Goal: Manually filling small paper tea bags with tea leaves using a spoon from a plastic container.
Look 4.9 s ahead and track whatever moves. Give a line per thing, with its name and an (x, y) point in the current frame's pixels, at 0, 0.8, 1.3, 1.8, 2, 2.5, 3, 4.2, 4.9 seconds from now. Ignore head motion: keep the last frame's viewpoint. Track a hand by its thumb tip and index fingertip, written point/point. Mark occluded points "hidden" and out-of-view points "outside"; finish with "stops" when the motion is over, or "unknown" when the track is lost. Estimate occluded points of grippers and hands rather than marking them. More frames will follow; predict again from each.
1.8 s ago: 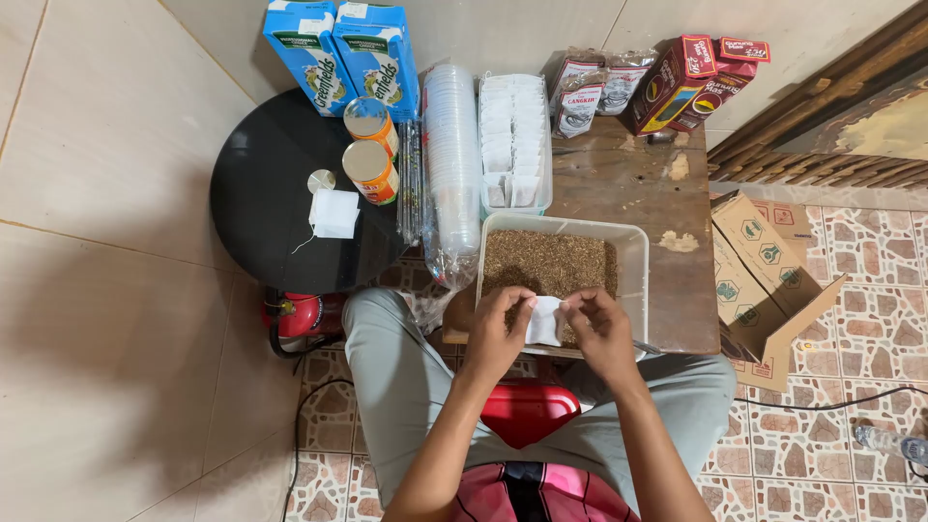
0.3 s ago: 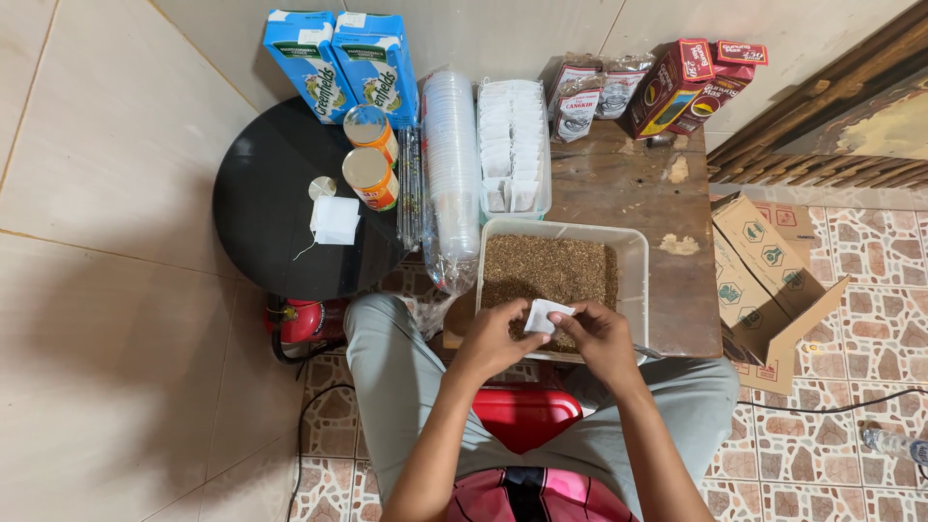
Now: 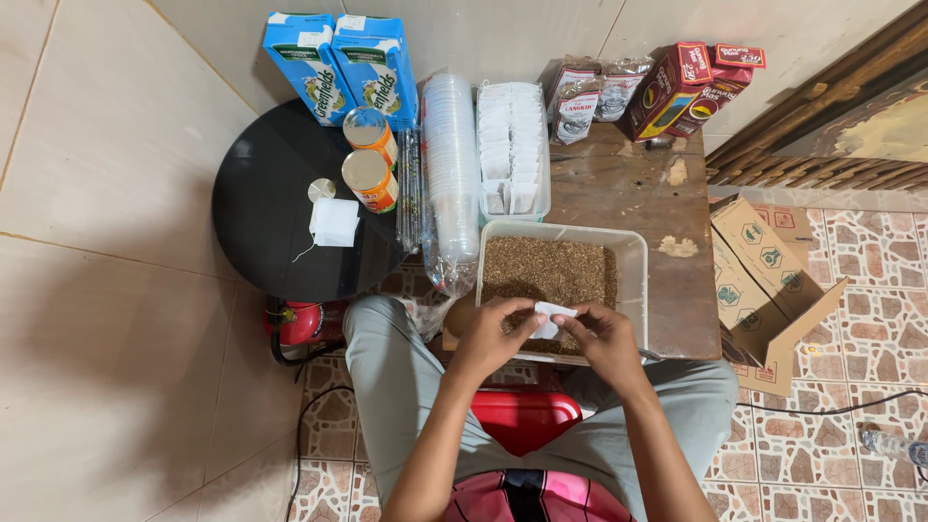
white paper tea bag: (550, 319) (546, 266) (523, 202) (519, 192) (517, 188) (513, 179) (516, 188) stops
left hand: (539, 320)/(535, 303) (533, 273)/(528, 259) (479, 192)/(471, 174) (483, 197)/(474, 130) (484, 208)/(470, 129) (479, 208)/(467, 128) (488, 200)/(472, 125) (508, 191)/(487, 126) (374, 245)/(379, 240)
right hand: (555, 321)/(559, 317) (555, 275)/(556, 267) (531, 202)/(527, 199) (509, 207)/(502, 204) (509, 198)/(502, 206) (510, 200)/(508, 209) (523, 207)/(521, 213) (543, 205)/(526, 206) (669, 275)/(676, 292)

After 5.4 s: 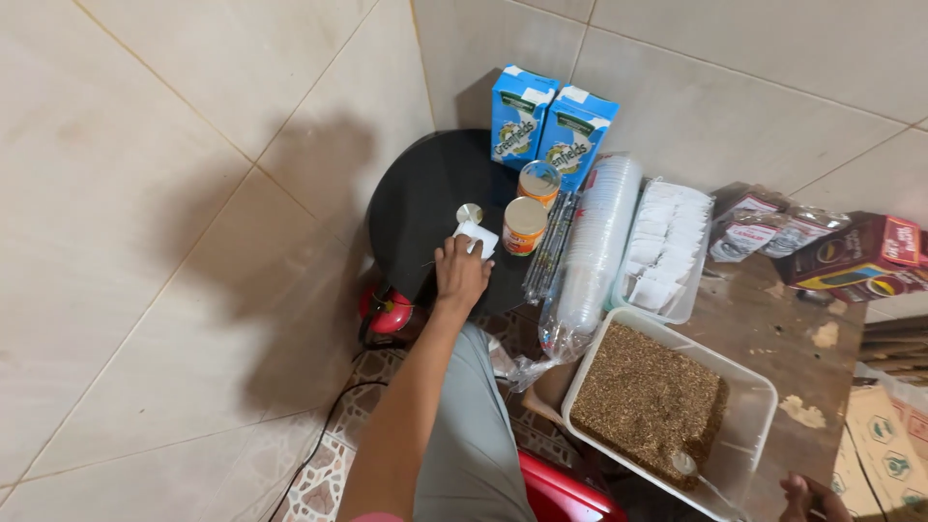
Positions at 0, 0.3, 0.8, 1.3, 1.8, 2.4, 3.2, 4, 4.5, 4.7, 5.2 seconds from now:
white paper tea bag: (477, 239) (474, 240) (472, 241) (446, 199) (571, 289) (649, 461) (651, 469) (638, 491) (607, 432) (599, 424) (592, 425)
left hand: (488, 263)/(478, 247) (479, 261)/(479, 260) (472, 242)/(470, 240) (435, 207)/(429, 206) (560, 300)/(548, 290) (647, 463)/(661, 442) (651, 477)/(647, 466) (641, 502)/(649, 491) (610, 446)/(625, 427) (601, 437)/(626, 415) (606, 430)/(624, 413)
right hand: (798, 477)/(790, 483) (796, 481)/(791, 485) (795, 487)/(791, 495) (833, 502)/(820, 498) (732, 455)/(733, 447) (662, 481)/(661, 476) (667, 501)/(676, 482) (668, 511)/(665, 511) (712, 490)/(723, 490) (701, 494)/(714, 497) (719, 479)/(717, 481)

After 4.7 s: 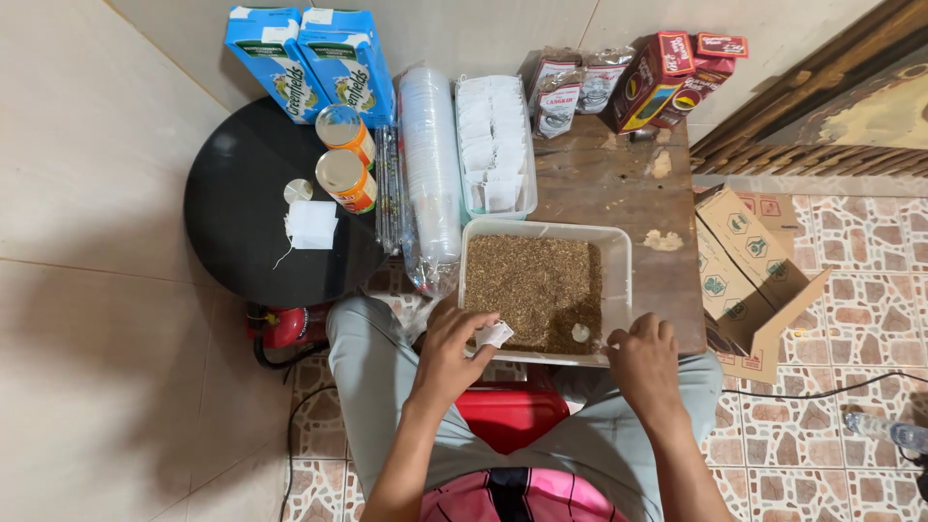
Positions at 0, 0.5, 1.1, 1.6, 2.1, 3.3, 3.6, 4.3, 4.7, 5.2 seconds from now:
white paper tea bag: (493, 334) (485, 336) (488, 325) (493, 321) (509, 314) (512, 321) (486, 313) (495, 319) (514, 317) (521, 320)
metal spoon: (600, 341) (599, 323) (584, 326) (578, 319) (589, 315) (554, 320) (590, 310) (574, 316) (587, 311) (574, 317)
left hand: (493, 345)/(500, 316) (493, 337)/(496, 315) (520, 324)/(495, 321) (517, 323)/(497, 313) (524, 317)/(509, 302) (538, 322)/(519, 310) (516, 311)/(495, 304) (519, 320)/(501, 307) (537, 318)/(519, 303) (535, 329)/(528, 303)
right hand: (605, 347)/(616, 345) (613, 328)/(613, 331) (593, 318)/(588, 331) (593, 315)/(582, 322) (615, 304)/(601, 320) (558, 339)/(559, 320) (597, 314)/(596, 311) (586, 312)/(579, 317) (616, 309)/(602, 313) (598, 309)/(588, 317)

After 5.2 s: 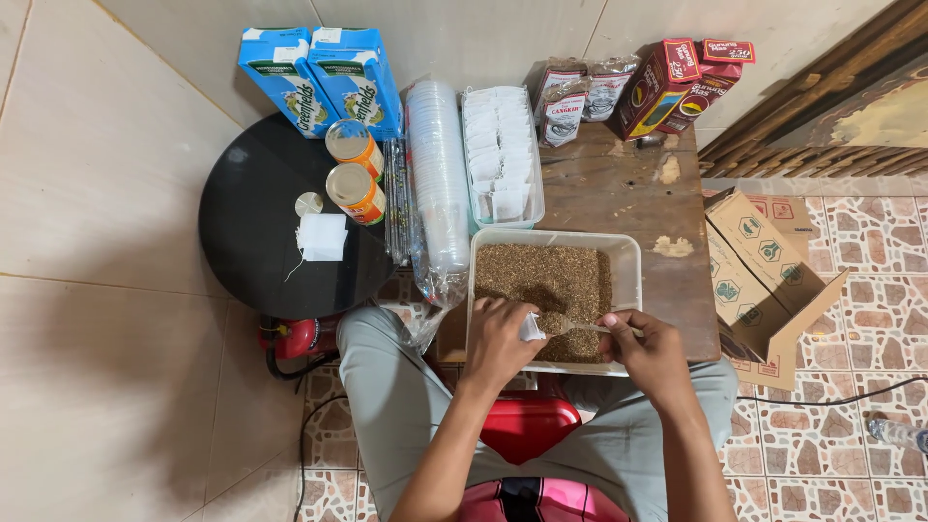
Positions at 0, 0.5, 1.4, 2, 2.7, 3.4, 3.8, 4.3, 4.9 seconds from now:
white paper tea bag: (531, 329) (536, 333) (533, 311) (531, 313) (517, 309) (500, 317) (523, 320) (531, 325) (515, 320)
metal spoon: (584, 326) (582, 329) (580, 303) (578, 305) (601, 300) (585, 325) (598, 317) (582, 321) (591, 313)
left hand: (545, 338)/(537, 312) (558, 344)/(547, 316) (553, 324)/(548, 294) (563, 324)/(548, 293) (546, 325)/(533, 291) (526, 324)/(511, 293) (547, 330)/(533, 296) (553, 335)/(540, 300) (544, 328)/(525, 290)
right hand: (608, 318)/(599, 325) (599, 315)/(591, 329) (594, 305)/(592, 300) (594, 307)/(595, 303) (614, 302)/(615, 303) (601, 321)/(596, 324) (628, 310)/(619, 319) (606, 314)/(601, 320) (603, 320)/(607, 318)

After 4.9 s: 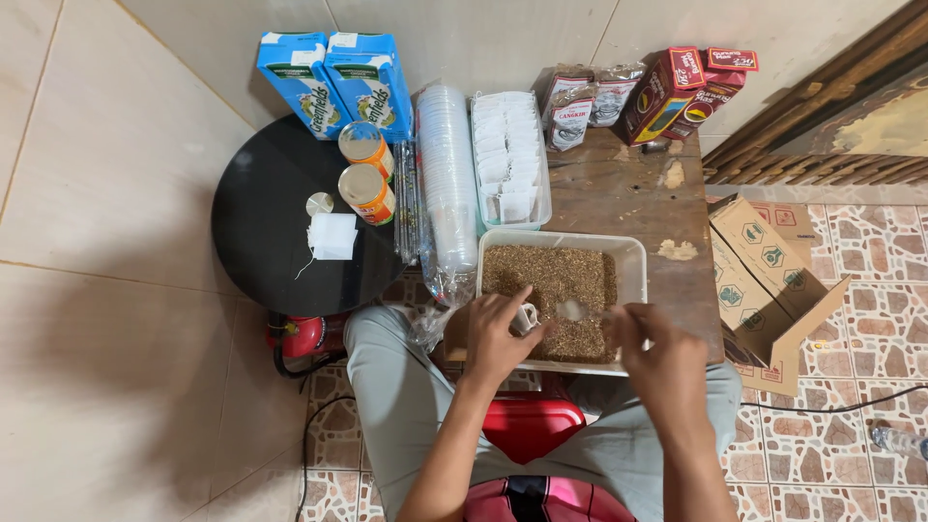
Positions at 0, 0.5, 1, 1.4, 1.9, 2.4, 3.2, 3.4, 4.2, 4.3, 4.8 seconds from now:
white paper tea bag: (523, 319) (528, 318) (544, 322) (552, 309) (560, 312) (555, 320) (548, 323) (545, 322) (542, 335) (547, 329) (545, 208)
metal spoon: (599, 312) (624, 340) hidden hidden hidden hidden hidden hidden hidden hidden (605, 332)
left hand: (552, 327)/(533, 289) (552, 325)/(532, 287) (569, 329)/(548, 290) (563, 320)/(556, 289) (551, 312)/(553, 307) (548, 309)/(548, 304) (544, 312)/(543, 307) (540, 311)/(540, 306) (538, 311)/(537, 306) (536, 309)/(535, 303) (498, 265)/(502, 247)
right hand: (611, 318)/(615, 317) (642, 333)/(647, 339) (582, 335)/(582, 328) (568, 315)/(572, 312) (581, 313)/(575, 310) (565, 322)/(569, 304) (568, 312)/(565, 304) (573, 307)/(571, 295) (557, 320)/(552, 315) (555, 317)/(549, 313) (561, 214)/(560, 204)

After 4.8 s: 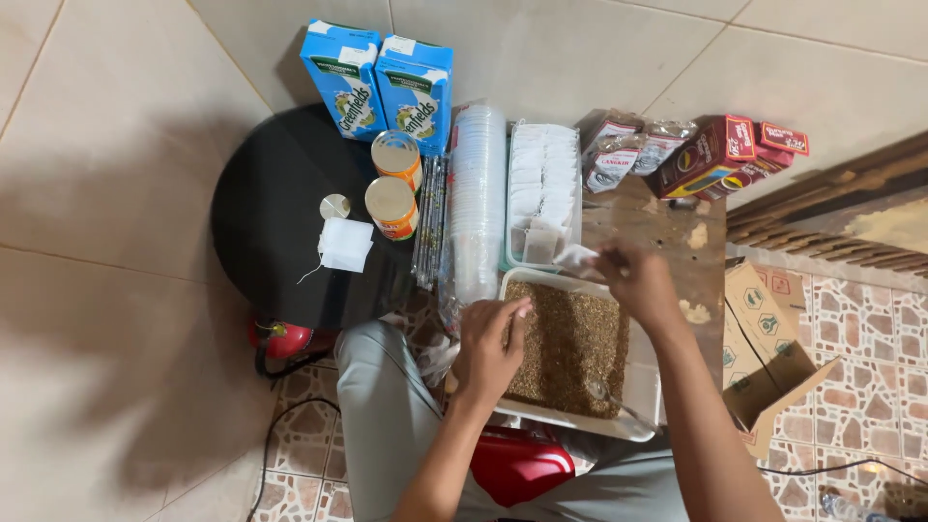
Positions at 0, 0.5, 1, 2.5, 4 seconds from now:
white paper tea bag: (576, 260) (550, 252) (523, 227) (544, 244) (544, 244)
white paper tea bag: (345, 245) (345, 245) (345, 245) (354, 230) (284, 183)
left hand: (525, 317)/(532, 300) (512, 270)/(520, 239) (488, 283)/(497, 262) (374, 250)/(365, 243) (269, 202)/(264, 195)
right hand: (591, 268)/(591, 258) (563, 258)/(559, 244) (541, 253)/(529, 255) (629, 377)/(634, 376) (648, 433)/(641, 418)

